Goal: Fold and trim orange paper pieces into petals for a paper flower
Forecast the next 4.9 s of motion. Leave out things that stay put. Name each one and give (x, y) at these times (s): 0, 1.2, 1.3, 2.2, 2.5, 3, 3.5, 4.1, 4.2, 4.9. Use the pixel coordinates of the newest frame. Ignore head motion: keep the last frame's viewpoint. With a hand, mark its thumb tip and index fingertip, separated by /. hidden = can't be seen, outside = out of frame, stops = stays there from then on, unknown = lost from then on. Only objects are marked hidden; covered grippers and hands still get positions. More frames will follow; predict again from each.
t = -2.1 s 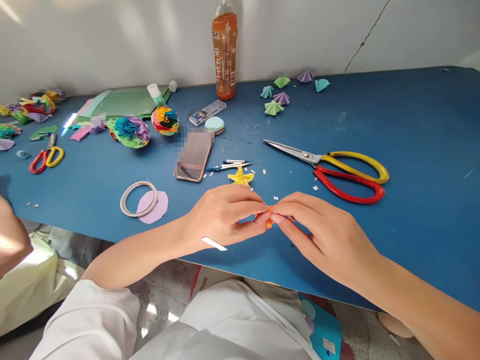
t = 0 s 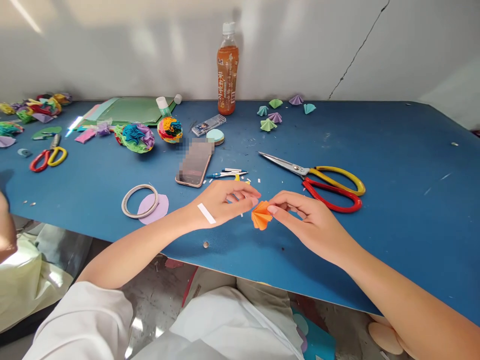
orange folded paper: (261, 215) (267, 222) (268, 222) (262, 216) (260, 215) (263, 214) (262, 214) (263, 215) (263, 213) (266, 216)
left hand: (255, 199)/(259, 199) (265, 213)/(268, 216) (266, 215)/(268, 217) (263, 211)/(264, 210) (263, 208)/(267, 208) (266, 215)/(266, 212) (273, 217)/(264, 216) (267, 212)/(270, 213) (267, 212)/(271, 213) (272, 219)/(265, 217)
right hand: (267, 206)/(263, 212) (272, 209)/(273, 217) (271, 209)/(273, 218) (265, 208)/(263, 216) (267, 208)/(265, 214) (269, 208)/(264, 214) (266, 209)/(262, 219) (269, 209)/(265, 214) (269, 209)/(266, 215) (269, 211)/(265, 225)

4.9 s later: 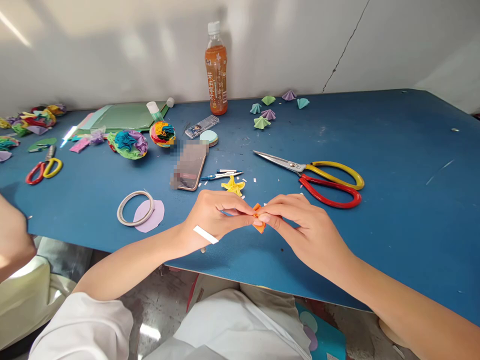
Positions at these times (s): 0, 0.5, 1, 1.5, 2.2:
orange folded paper: (259, 218) (260, 212) (262, 214) (261, 208) (258, 210)
left hand: (265, 221)/(259, 219) (263, 218)/(256, 209) stops
right hand: (262, 212)/(260, 227) (268, 218)/(263, 219) (267, 211)/(266, 214) (265, 210)/(265, 215) (258, 206)/(259, 212)

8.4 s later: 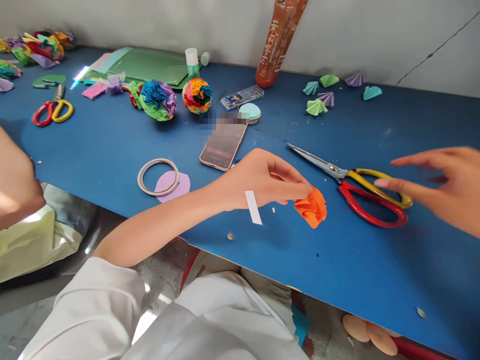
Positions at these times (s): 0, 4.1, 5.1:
orange folded paper: (311, 207) (321, 234) (330, 238)
large red and yellow scissors: (351, 183) outside outside
left hand: (308, 188)/(313, 200) (323, 229)/(310, 233) (328, 233)/(324, 234)
right hand: (373, 168)/(390, 168) (447, 204)/(475, 208) (446, 204)/(457, 208)

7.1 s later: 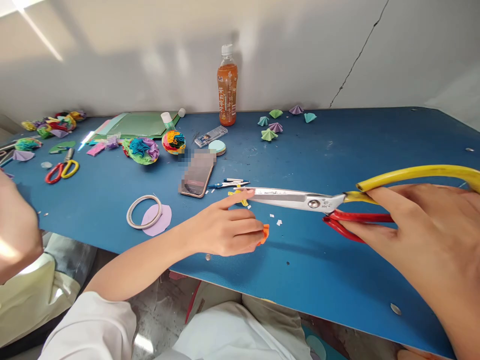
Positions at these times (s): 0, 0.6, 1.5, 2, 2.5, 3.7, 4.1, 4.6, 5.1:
orange folded paper: (264, 234) (264, 229) (260, 233) (277, 270) (282, 284) (262, 223) (266, 225) (262, 227) (262, 229)
large red and yellow scissors: (344, 205) (344, 203) (327, 189) stops
left hand: (262, 236)/(255, 235) (261, 232)/(251, 235) (259, 226)/(253, 225) (279, 277)/(267, 274) (276, 289)/(264, 288) (261, 224)/(262, 222) (268, 230)/(268, 224) (263, 221)/(260, 216) (256, 219)/(257, 218)
right hand: (336, 201)/(355, 192) (339, 203)/(354, 186) (332, 188)/(337, 184) (264, 226)/(250, 224) (272, 240)/(266, 246) (271, 218)/(279, 212) (273, 220)/(283, 213) (272, 224)/(278, 226) (270, 215)/(266, 216)

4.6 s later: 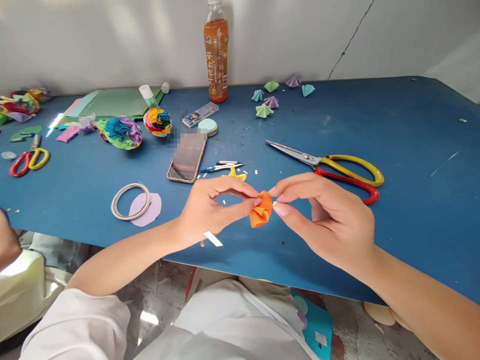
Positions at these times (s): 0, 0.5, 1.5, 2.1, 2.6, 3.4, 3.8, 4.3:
orange folded paper: (261, 209) (260, 211) (256, 211) (254, 203) (258, 199) (258, 203) (259, 208) (260, 212)
left hand: (262, 203)/(259, 197) (254, 201)/(255, 200) (260, 203)/(238, 205) (256, 194)/(246, 194) (255, 195)/(258, 192) (259, 198)/(256, 198) (258, 202)/(258, 202) (259, 204)/(257, 205)
right hand: (272, 206)/(279, 207) (269, 195)/(264, 197) (261, 201)/(269, 194) (264, 195)/(255, 203) (268, 194)/(261, 200) (268, 197)/(259, 201) (267, 201)/(258, 204) (268, 204)/(260, 208)

